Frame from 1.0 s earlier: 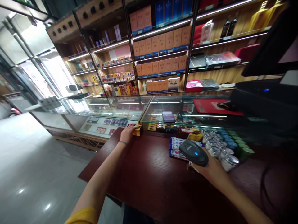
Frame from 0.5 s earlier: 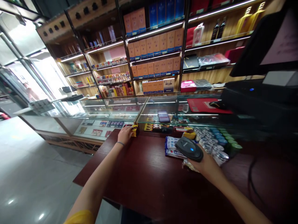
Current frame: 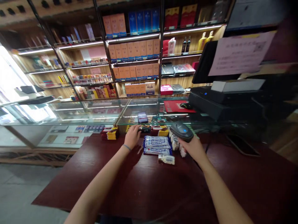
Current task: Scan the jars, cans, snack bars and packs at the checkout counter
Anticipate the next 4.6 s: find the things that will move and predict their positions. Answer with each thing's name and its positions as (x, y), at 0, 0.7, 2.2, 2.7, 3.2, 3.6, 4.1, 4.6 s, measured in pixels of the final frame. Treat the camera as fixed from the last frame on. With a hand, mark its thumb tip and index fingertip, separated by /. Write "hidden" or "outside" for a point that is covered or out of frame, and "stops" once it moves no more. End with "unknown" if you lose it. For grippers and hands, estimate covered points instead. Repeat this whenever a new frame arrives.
black handheld barcode scanner: (182, 131) (190, 128) (153, 153) (155, 149) (162, 143) (165, 142) (168, 141) (170, 139)
red and yellow snack pack: (160, 128) (161, 128) (126, 136) (126, 136) (115, 131) (109, 130) stops
left hand: (140, 131)/(141, 126) (162, 134)/(165, 132) (125, 138)/(123, 137) (125, 138)/(123, 138) (115, 131)/(114, 130) (109, 134)/(110, 131) (112, 135)/(113, 133) (114, 134)/(113, 131)
right hand: (177, 138)/(180, 138) (185, 135)/(188, 137) (154, 160)/(152, 149) (157, 157)/(156, 148) (161, 150)/(162, 142) (163, 148)/(164, 141) (165, 147)/(168, 137) (167, 145)/(169, 137)

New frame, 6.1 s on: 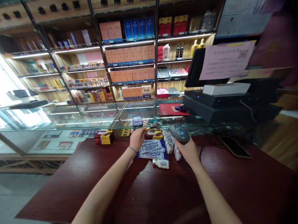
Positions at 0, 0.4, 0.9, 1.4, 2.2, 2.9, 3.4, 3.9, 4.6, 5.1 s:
black handheld barcode scanner: (180, 133) (170, 137) (150, 155) (152, 153) (156, 147) (157, 147) (163, 141) (183, 131) (184, 132) (163, 142)
red and yellow snack pack: (146, 128) (122, 138) (121, 138) (121, 139) (104, 131) stops
red and yellow snack pack: hidden (154, 133) (154, 133) (154, 133) (154, 133) (154, 133) (154, 133) (154, 133) (153, 130) (127, 136)
left hand: (145, 133)/(147, 130) (124, 139)/(122, 139) (123, 140)/(120, 140) (123, 140)/(120, 140) (102, 136)/(102, 132) (104, 139)/(107, 134) (108, 136)/(109, 131) (150, 136)/(152, 130) (151, 134)/(154, 130) (126, 138)/(125, 139)
right hand: (175, 139)/(177, 135) (166, 144)/(170, 139) (151, 162)/(151, 151) (152, 161)/(152, 151) (155, 155)/(156, 145) (156, 153)/(157, 145) (161, 148)/(163, 139) (178, 138)/(182, 133) (178, 138)/(182, 135) (160, 149)/(163, 140)

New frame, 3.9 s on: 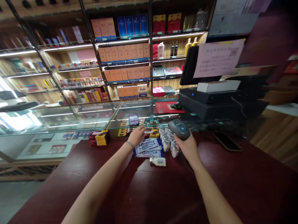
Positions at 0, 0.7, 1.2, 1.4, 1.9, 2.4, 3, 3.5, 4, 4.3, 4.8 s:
black handheld barcode scanner: (179, 129) (180, 129) (160, 140) (151, 148) (144, 157) (147, 152) (151, 147) (153, 147) (154, 147) (157, 143) (172, 132)
red and yellow snack pack: (151, 131) (150, 129) (123, 136) (119, 139) (119, 140) (119, 139) (103, 134) (99, 134) stops
left hand: (146, 135)/(148, 129) (147, 132)/(151, 129) (122, 138)/(121, 139) (120, 142)/(118, 142) (119, 142)/(118, 141) (119, 141)/(117, 143) (104, 138)/(104, 135) (95, 138)/(99, 136) (98, 140)/(103, 135) (101, 138)/(103, 132) (137, 134)/(139, 130)
right hand: (174, 135)/(178, 131) (174, 135)/(178, 132) (156, 148)/(159, 138) (150, 156)/(150, 145) (144, 164)/(143, 153) (146, 159)/(146, 150) (150, 154)/(150, 143) (150, 154)/(151, 145) (151, 154)/(153, 146) (154, 150)/(155, 141) (168, 139)/(170, 138)

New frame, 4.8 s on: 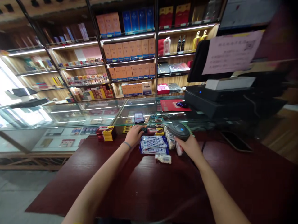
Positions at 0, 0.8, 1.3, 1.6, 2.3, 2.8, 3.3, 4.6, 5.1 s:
black handheld barcode scanner: (178, 130) (182, 129) (169, 137) (153, 149) (155, 147) (158, 145) (155, 148) (172, 134) (176, 133)
red and yellow snack pack: (156, 130) (156, 128) (127, 133) (125, 136) (126, 135) (108, 129) stops
left hand: (143, 131)/(145, 127) (154, 130)/(155, 129) (127, 136)/(126, 137) (126, 139)/(124, 139) (125, 138)/(124, 139) (107, 133)/(106, 131) (102, 135)/(107, 130) (144, 142)/(145, 136) (153, 146)/(155, 143)
right hand: (175, 137)/(177, 136) (177, 135)/(178, 133) (164, 143)/(166, 138) (154, 156)/(153, 145) (156, 155)/(155, 144) (156, 152)/(156, 141) (153, 154)/(153, 143) (169, 142)/(170, 139) (172, 139)/(176, 139)

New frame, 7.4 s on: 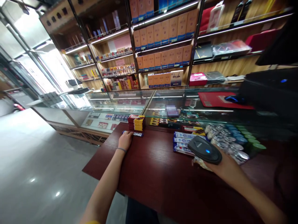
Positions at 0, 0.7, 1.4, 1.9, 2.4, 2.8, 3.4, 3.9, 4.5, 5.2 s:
black handheld barcode scanner: (204, 150) (210, 147) (226, 142) (238, 138) (206, 147) (200, 152) (205, 148) (206, 150) (207, 150) (230, 140)
blue and white snack bar: hidden (187, 136) (197, 138) (195, 136) (170, 140) (170, 141) (159, 128) (133, 136) stops
left hand: (131, 135)/(134, 133) (135, 136)/(136, 131) (189, 142)/(191, 137) (189, 137)/(190, 136) (170, 137)/(171, 138) (170, 137)/(171, 138) (155, 132)/(157, 130) (132, 138)/(135, 136) (133, 138)/(133, 134) (170, 141)/(172, 138)
right hand: (202, 157)/(202, 148) (207, 154)/(208, 144) unknown

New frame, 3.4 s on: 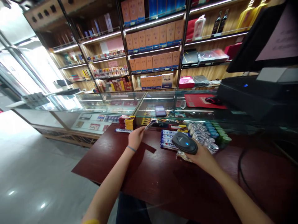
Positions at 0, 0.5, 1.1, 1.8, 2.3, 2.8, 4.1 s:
black handheld barcode scanner: (185, 142) (186, 144) (188, 144) (203, 134) (214, 132) (208, 133) (184, 144)
blue and white snack bar: (147, 127) (124, 136) stops
blue and white snack bar: hidden (173, 133) (173, 133) (173, 133) (174, 135) (158, 131) (152, 129)
left hand: (144, 131)/(146, 129) (123, 138)/(126, 136) (124, 138)/(125, 134) (157, 138)/(159, 135) (177, 143)/(178, 141) (159, 130)/(160, 130) (151, 131)/(152, 129)
right hand: (184, 151)/(183, 139) (184, 151)/(184, 141) (186, 151)/(186, 142) (200, 143)/(200, 134) (211, 141)/(209, 134) (204, 140)/(205, 133) (183, 153)/(184, 141)

